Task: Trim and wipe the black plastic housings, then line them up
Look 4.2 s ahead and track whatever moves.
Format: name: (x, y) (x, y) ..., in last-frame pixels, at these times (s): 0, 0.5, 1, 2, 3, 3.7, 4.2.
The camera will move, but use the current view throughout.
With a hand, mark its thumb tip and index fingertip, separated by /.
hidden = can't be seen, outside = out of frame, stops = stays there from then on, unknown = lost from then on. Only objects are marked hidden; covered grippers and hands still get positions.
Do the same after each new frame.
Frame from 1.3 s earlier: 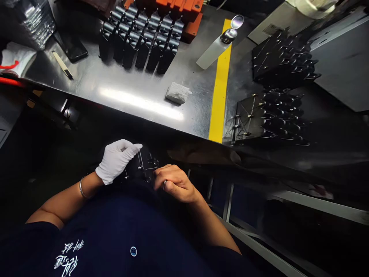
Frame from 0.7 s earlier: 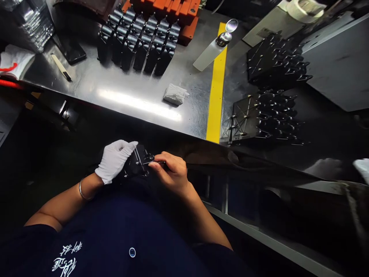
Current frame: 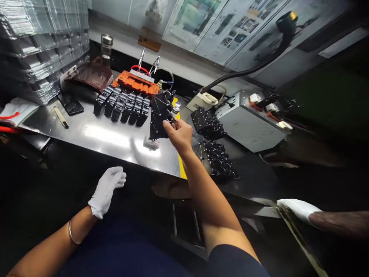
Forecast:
black plastic housing: (161, 115) (152, 114) stops
black plastic housing: (201, 156) (201, 156) (188, 155) (123, 185) (118, 176) stops
folded gray wiping pad: (151, 143) (151, 143) (151, 143) (130, 161) (121, 155) (139, 146) (132, 148)
left hand: (123, 171)/(122, 169) (115, 174)/(114, 174) (148, 178)/(142, 168) (119, 167)/(133, 172) (122, 165)/(129, 184) (107, 160)/(128, 172) (109, 159)/(129, 170)
right hand: (164, 123)/(166, 128) (170, 125)/(172, 125) (192, 165)/(198, 161) (132, 166)/(131, 156) (120, 168)/(118, 155) (137, 150)/(137, 142) (129, 156)/(129, 147)

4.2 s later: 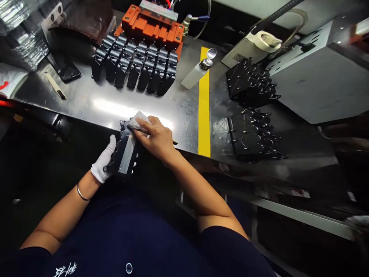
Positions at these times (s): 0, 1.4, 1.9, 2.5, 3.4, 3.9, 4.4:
black plastic housing: (126, 152) (134, 153) stops
folded gray wiping pad: (139, 122) (162, 108) stops
slim metal trimming knife: (171, 142) (172, 140) (169, 150) (169, 152) (169, 153) (168, 161) (171, 157)
left hand: (114, 136)/(137, 147) (132, 156)/(127, 140) stops
right hand: (137, 132)/(137, 120) (150, 131)/(154, 137) (150, 144)/(153, 148) (149, 147)/(153, 151) (151, 148)/(154, 152) (148, 153)/(150, 158) (151, 150)/(154, 154)

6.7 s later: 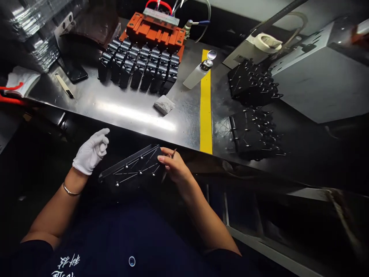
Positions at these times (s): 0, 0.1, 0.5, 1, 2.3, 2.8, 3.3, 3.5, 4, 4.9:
black plastic housing: (133, 167) (137, 164) (114, 151) (121, 162) (116, 140) (104, 144) (85, 150) (91, 139) (100, 142) (117, 163)
slim metal trimming knife: (169, 165) (172, 164) (159, 169) (139, 174) (150, 163) (140, 158) (144, 161) (147, 161) (146, 167) (146, 170)
left hand: (107, 142)/(109, 134) (115, 152)/(116, 142) (121, 159)/(119, 157) (119, 160)/(121, 146) (127, 141)/(126, 133) unknown
right hand: (156, 158)/(152, 155) (160, 156)/(156, 152) (160, 153)/(155, 154) (134, 173)/(128, 169) (138, 158)/(144, 146) (139, 160)/(136, 159) (144, 160)/(141, 163) (145, 162)/(144, 161) (141, 165)/(138, 161) (140, 171)/(137, 168)

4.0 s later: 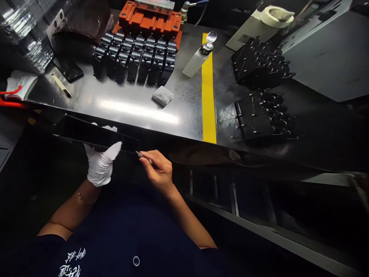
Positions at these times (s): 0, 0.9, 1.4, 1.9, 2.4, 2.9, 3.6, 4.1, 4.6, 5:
black plastic housing: (98, 137) (117, 157) (126, 167) (123, 181) (128, 170) (128, 172) (136, 160) (139, 161) (135, 161) (136, 166)
slim metal trimming knife: (147, 159) (147, 163) (171, 141) (179, 145) (164, 145) (171, 156) (175, 160) (175, 161) (172, 161) (174, 163)
right hand: (142, 158)/(138, 154) (142, 164)/(138, 161) (160, 139)/(157, 138) (162, 157)/(157, 152) (156, 140)/(149, 144) (152, 149)/(148, 146) (150, 166)/(167, 168) (151, 171)/(168, 169) (163, 162)/(160, 166) (159, 162)/(161, 168)

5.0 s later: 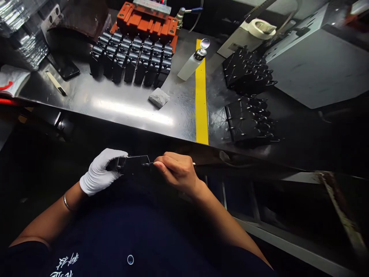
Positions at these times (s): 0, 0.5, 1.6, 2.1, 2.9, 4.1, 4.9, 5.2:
black plastic housing: (133, 166) (131, 169) (130, 172) (130, 172) (130, 176) (129, 157) (122, 158) (124, 159)
slim metal trimming knife: (170, 163) (162, 164) (159, 166) (159, 166) (158, 171) hidden (144, 154) (152, 154)
left hand: (124, 170)/(126, 157) (125, 175)/(135, 168) (129, 170)/(132, 161) (129, 169)/(132, 162) (127, 179)/(134, 164) (118, 162)/(121, 154) (121, 152)/(127, 149) (123, 158)/(127, 155)
right hand: (155, 162)/(157, 168) (156, 165)/(161, 174) (143, 183)/(155, 172) (143, 182)/(156, 172) (148, 199)/(158, 182) (153, 153)/(149, 153) (142, 154)/(141, 155) (151, 151)/(152, 156)

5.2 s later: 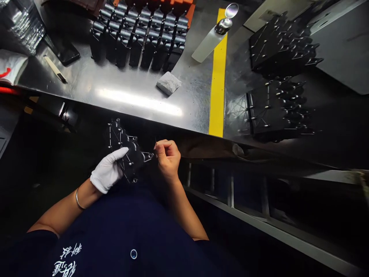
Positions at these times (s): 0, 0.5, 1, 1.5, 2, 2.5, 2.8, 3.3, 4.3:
black plastic housing: (127, 152) (124, 149) (121, 149) (122, 150) (123, 151) (135, 168) (137, 141) (129, 148) (125, 147)
slim metal trimming knife: (157, 146) (152, 151) (148, 171) (151, 169) (154, 164) (172, 154) (176, 151) (165, 155) (155, 159)
left hand: (126, 151)/(130, 147) (124, 148)/(129, 145) (125, 163)/(129, 139) (127, 157)/(131, 150) (129, 155)/(132, 152) (131, 158)/(145, 166) (132, 157)/(134, 151) (131, 149)/(132, 147) (131, 156)/(134, 151)
right hand: (156, 144)/(157, 148) (148, 151)/(149, 154) (145, 195)/(148, 180) (140, 181)/(154, 177) (146, 173)/(152, 169) (159, 166)/(154, 138) (158, 148)/(159, 139) (154, 148)/(152, 152) (145, 168)/(153, 161)

